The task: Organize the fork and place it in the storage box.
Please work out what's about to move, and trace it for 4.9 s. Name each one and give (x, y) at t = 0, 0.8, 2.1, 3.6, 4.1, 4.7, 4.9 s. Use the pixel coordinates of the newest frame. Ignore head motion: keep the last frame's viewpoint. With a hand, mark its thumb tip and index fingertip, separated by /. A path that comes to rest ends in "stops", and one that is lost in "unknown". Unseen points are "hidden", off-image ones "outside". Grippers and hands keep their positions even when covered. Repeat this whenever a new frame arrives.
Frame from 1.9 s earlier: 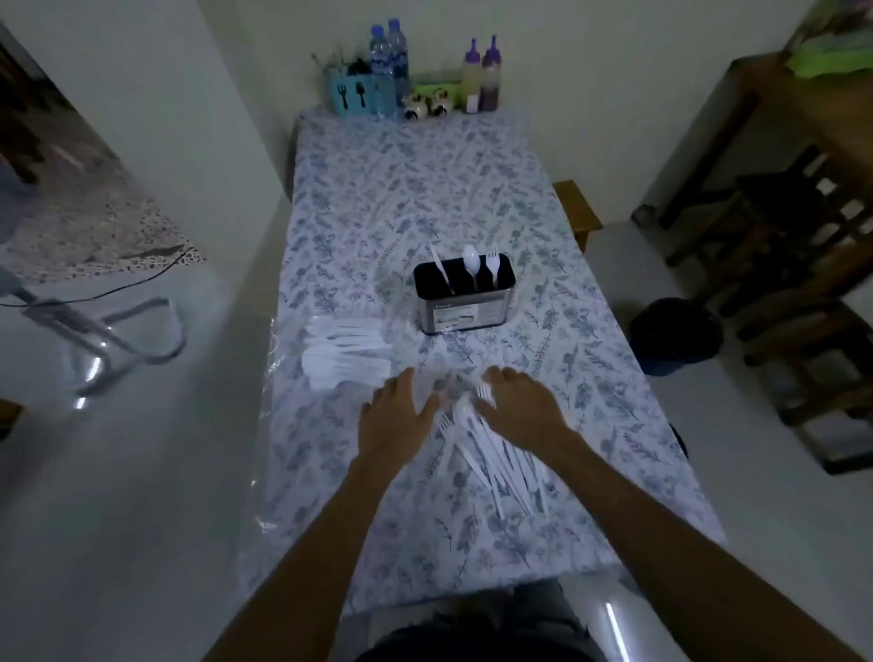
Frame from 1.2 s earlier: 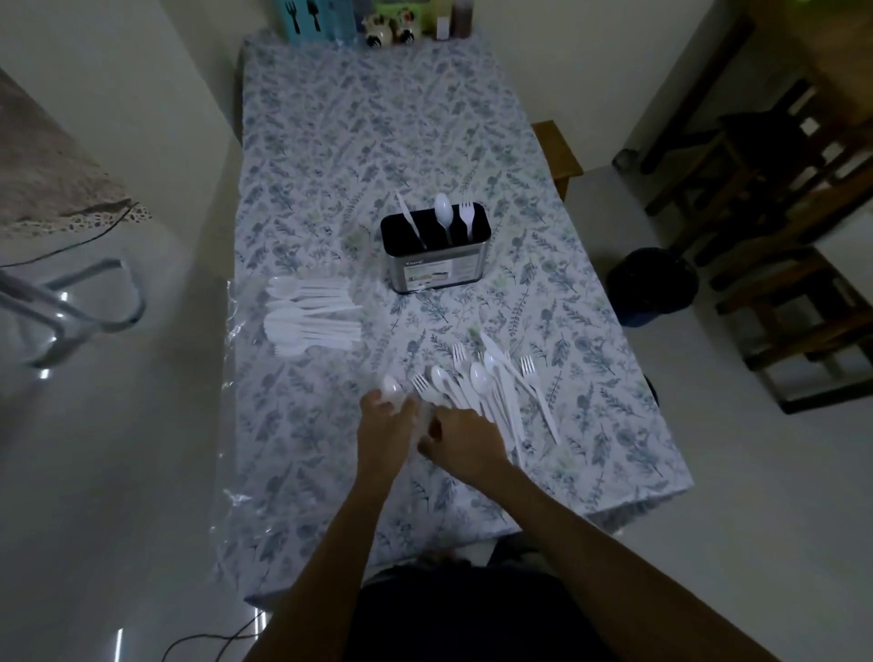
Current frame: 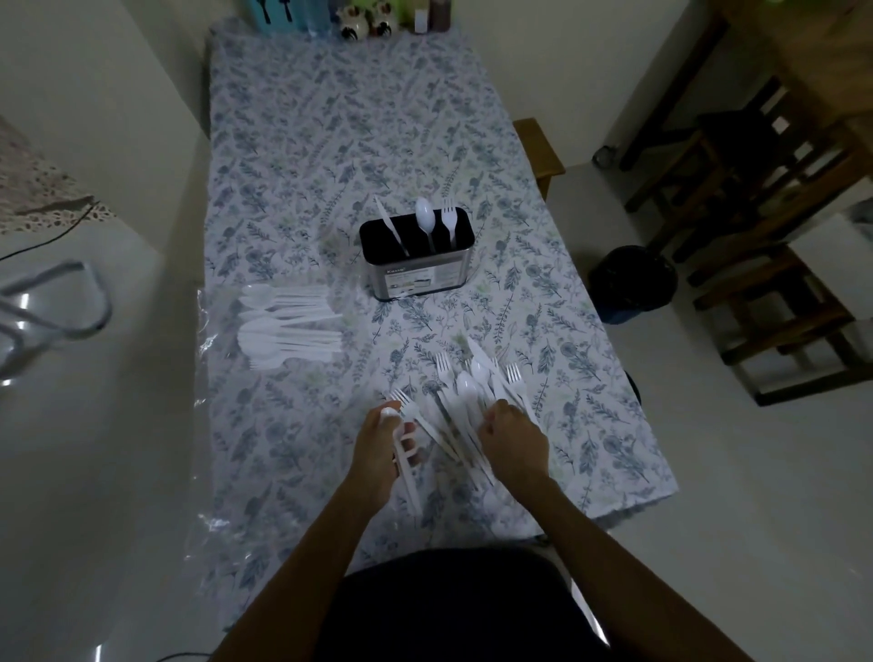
bunch of white plastic spoons: (401, 450) (419, 456) (425, 456) (379, 443) (416, 458) (432, 445) (437, 437)
left hand: (399, 413)/(404, 406) (417, 418)/(422, 419) (431, 417)/(431, 415) (403, 416)/(399, 417) (418, 407)/(438, 436) (423, 409)/(440, 473) (424, 406)/(435, 465)
right hand: (488, 418)/(494, 420) (487, 402)/(499, 403) (445, 450)/(452, 464) (494, 434)/(496, 425) (424, 435)/(432, 430) (446, 431)/(447, 427) (434, 443)/(437, 429)

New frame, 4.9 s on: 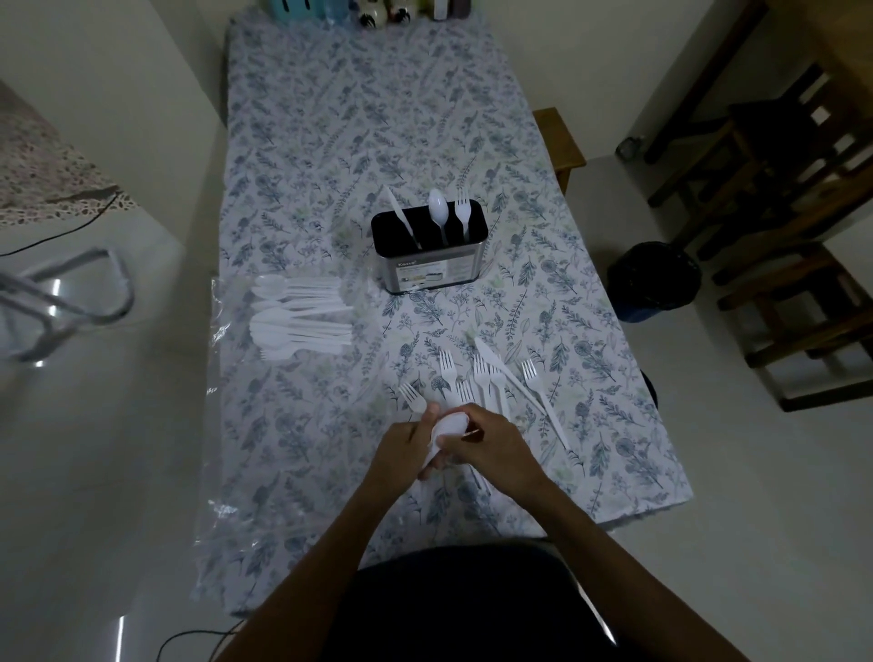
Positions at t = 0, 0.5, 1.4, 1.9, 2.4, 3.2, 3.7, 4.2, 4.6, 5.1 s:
bunch of white plastic spoons: (443, 434) (452, 329) (454, 175) (429, 168) (424, 170) (417, 164) (437, 171) (434, 175) (431, 188) (442, 214)
left hand: (431, 402)/(441, 462) (443, 315)/(455, 339) (458, 182)/(436, 206) (440, 178)/(432, 201) (435, 185)/(432, 204) (435, 179)/(433, 199) (458, 188)/(441, 216) (429, 191)/(429, 207) (422, 215)/(430, 227) (465, 281)/(441, 259)
right hand: (440, 440)/(444, 426) (461, 317)/(456, 303) (461, 157)/(444, 147) (449, 151)/(432, 143) (432, 164)/(434, 145) (414, 161)/(419, 139) (440, 167)/(436, 142) (438, 170)/(434, 140) (440, 189)/(433, 155) (518, 283)/(525, 279)

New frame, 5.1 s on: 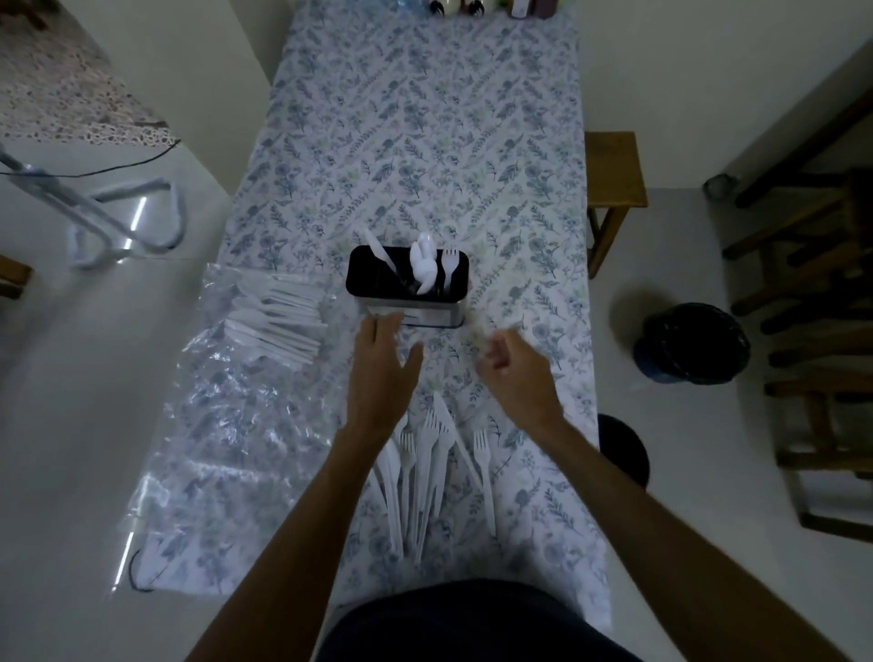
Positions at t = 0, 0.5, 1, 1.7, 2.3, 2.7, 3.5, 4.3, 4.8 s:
bunch of white plastic forks: (421, 471) (421, 471) (366, 497) (348, 487) (343, 480) (342, 468) (318, 479) (322, 461) (334, 465)
left hand: (420, 346)/(401, 316) (436, 482)/(435, 476) (383, 482)/(376, 479) (357, 453)/(359, 461) (352, 455)/(355, 456) (342, 457)/(352, 449) (316, 446)/(324, 458) (331, 464)/(334, 462) (319, 430)/(351, 446)
right hand: (476, 361)/(487, 357) (482, 504)/(497, 509) (431, 481)/(445, 483) (407, 480)/(421, 483) (398, 492)/(411, 493) (387, 432)/(395, 447) (362, 466)/(367, 456) (344, 462)/(354, 448) (326, 470)/(332, 474)

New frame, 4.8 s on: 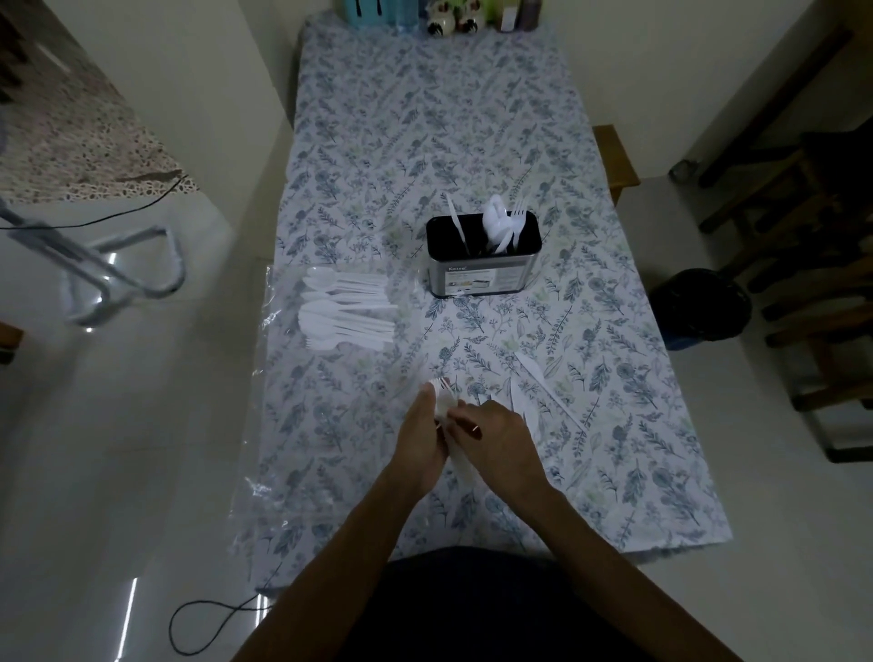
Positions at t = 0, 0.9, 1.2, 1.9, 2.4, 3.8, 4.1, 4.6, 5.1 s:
bunch of white plastic forks: (449, 419) (461, 430) (468, 419) (552, 180) (527, 203) (524, 221) stops
bunch of white plastic knives: (527, 403) (527, 403) (527, 403) (527, 403) (527, 403) (471, 464) (473, 470) (467, 461) (460, 463)
left hand: (429, 387)/(462, 399) (442, 382)/(481, 408) (459, 389)/(478, 423) (560, 202)/(542, 175) (540, 226)/(520, 186) (465, 400)/(465, 410) (461, 403)/(470, 404) (472, 415)/(477, 424) (465, 393)/(473, 423)
right hand: (449, 419)/(453, 425) (469, 414)/(467, 412) (462, 420)/(462, 400) (565, 136)/(558, 135) (541, 182)/(542, 181) (551, 445)/(550, 444) (528, 445)/(531, 452) (497, 470)/(500, 477) (522, 457)/(529, 460)

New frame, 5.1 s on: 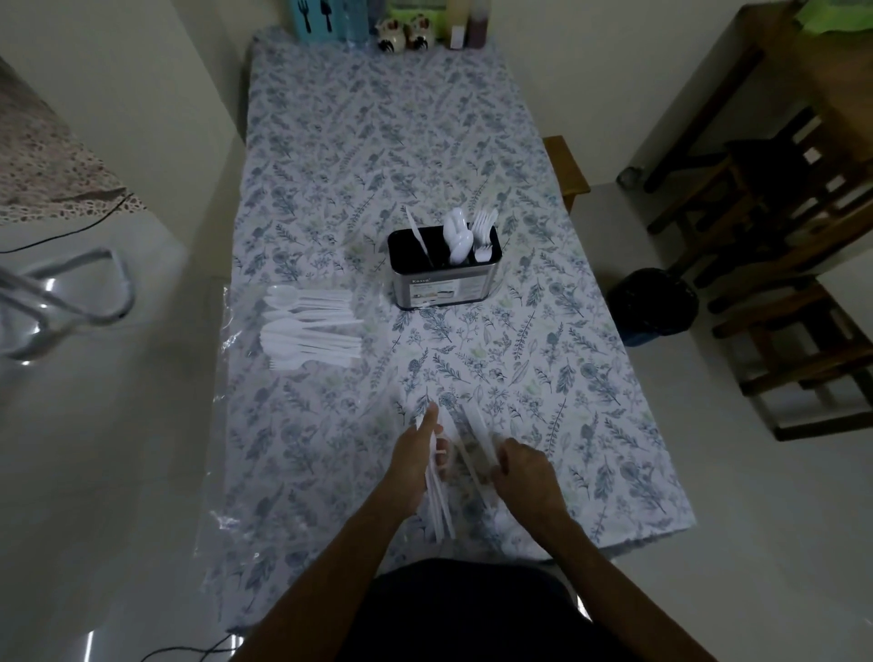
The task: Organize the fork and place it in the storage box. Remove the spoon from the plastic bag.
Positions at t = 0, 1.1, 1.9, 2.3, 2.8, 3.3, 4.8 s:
bunch of white plastic knives: (435, 475) (425, 426) (444, 253) (435, 206) (439, 235) stops
clear plastic bag of white cutlery: (292, 412) (292, 412) (292, 412) (292, 412) (292, 412) (292, 412) (402, 444)
left hand: (436, 404)/(446, 433) (402, 358)/(411, 378) (459, 276)/(451, 260) (435, 232)/(424, 221) (443, 236)/(393, 191) (309, 434)/(282, 419) (292, 457)/(262, 452)
right hand: (496, 463)/(504, 465) (493, 407)/(465, 427) (416, 246)/(444, 248) (421, 184)/(443, 183) (412, 176)/(454, 106) (385, 520)/(376, 501) (516, 399)/(523, 377)

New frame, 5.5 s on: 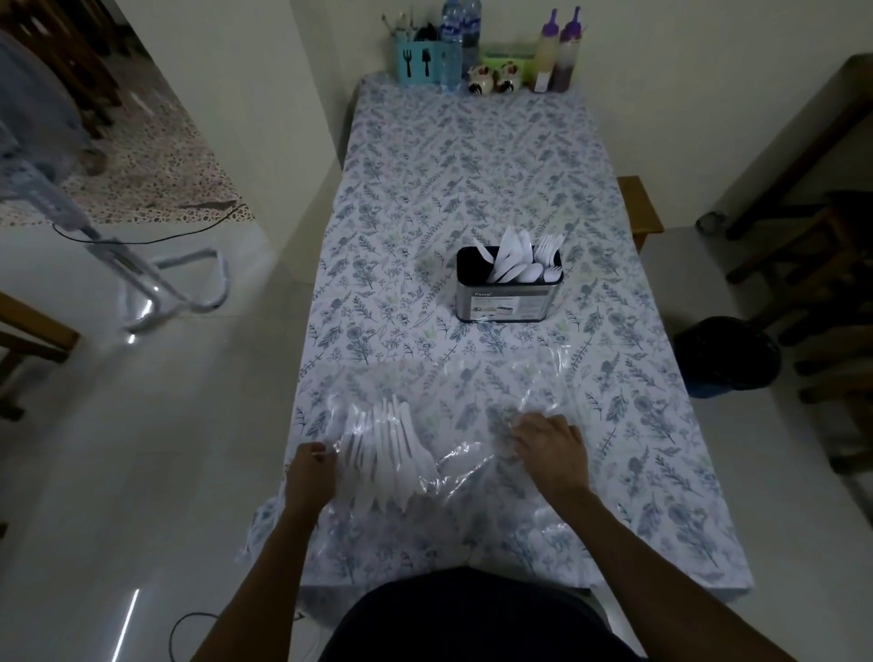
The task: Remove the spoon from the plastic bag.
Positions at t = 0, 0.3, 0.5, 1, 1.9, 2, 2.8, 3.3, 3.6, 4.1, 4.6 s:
clear plastic bag of white cutlery: (436, 444) (433, 441) (442, 433) (442, 435) (445, 425) (446, 427) (440, 427) (431, 432) (437, 435) (421, 431) (431, 435)
left hand: (331, 460)/(334, 476) (325, 436)/(332, 450) (322, 408)/(327, 409) (336, 385)/(340, 385) (343, 361)/(347, 363) (343, 366)/(348, 368) (302, 385)/(305, 379) (559, 385)/(524, 390) (521, 396)/(519, 404) (504, 409)/(501, 411) (481, 406)/(452, 403)
right hand: (524, 451)/(525, 440) (528, 438)/(530, 438) (539, 428)/(539, 424) (538, 441)/(540, 436) (572, 435)/(588, 432) (570, 439)/(580, 441) (599, 441)/(598, 441) (564, 420)/(548, 419) (529, 420)/(546, 412) (497, 442)/(509, 421) (529, 466)/(543, 436)

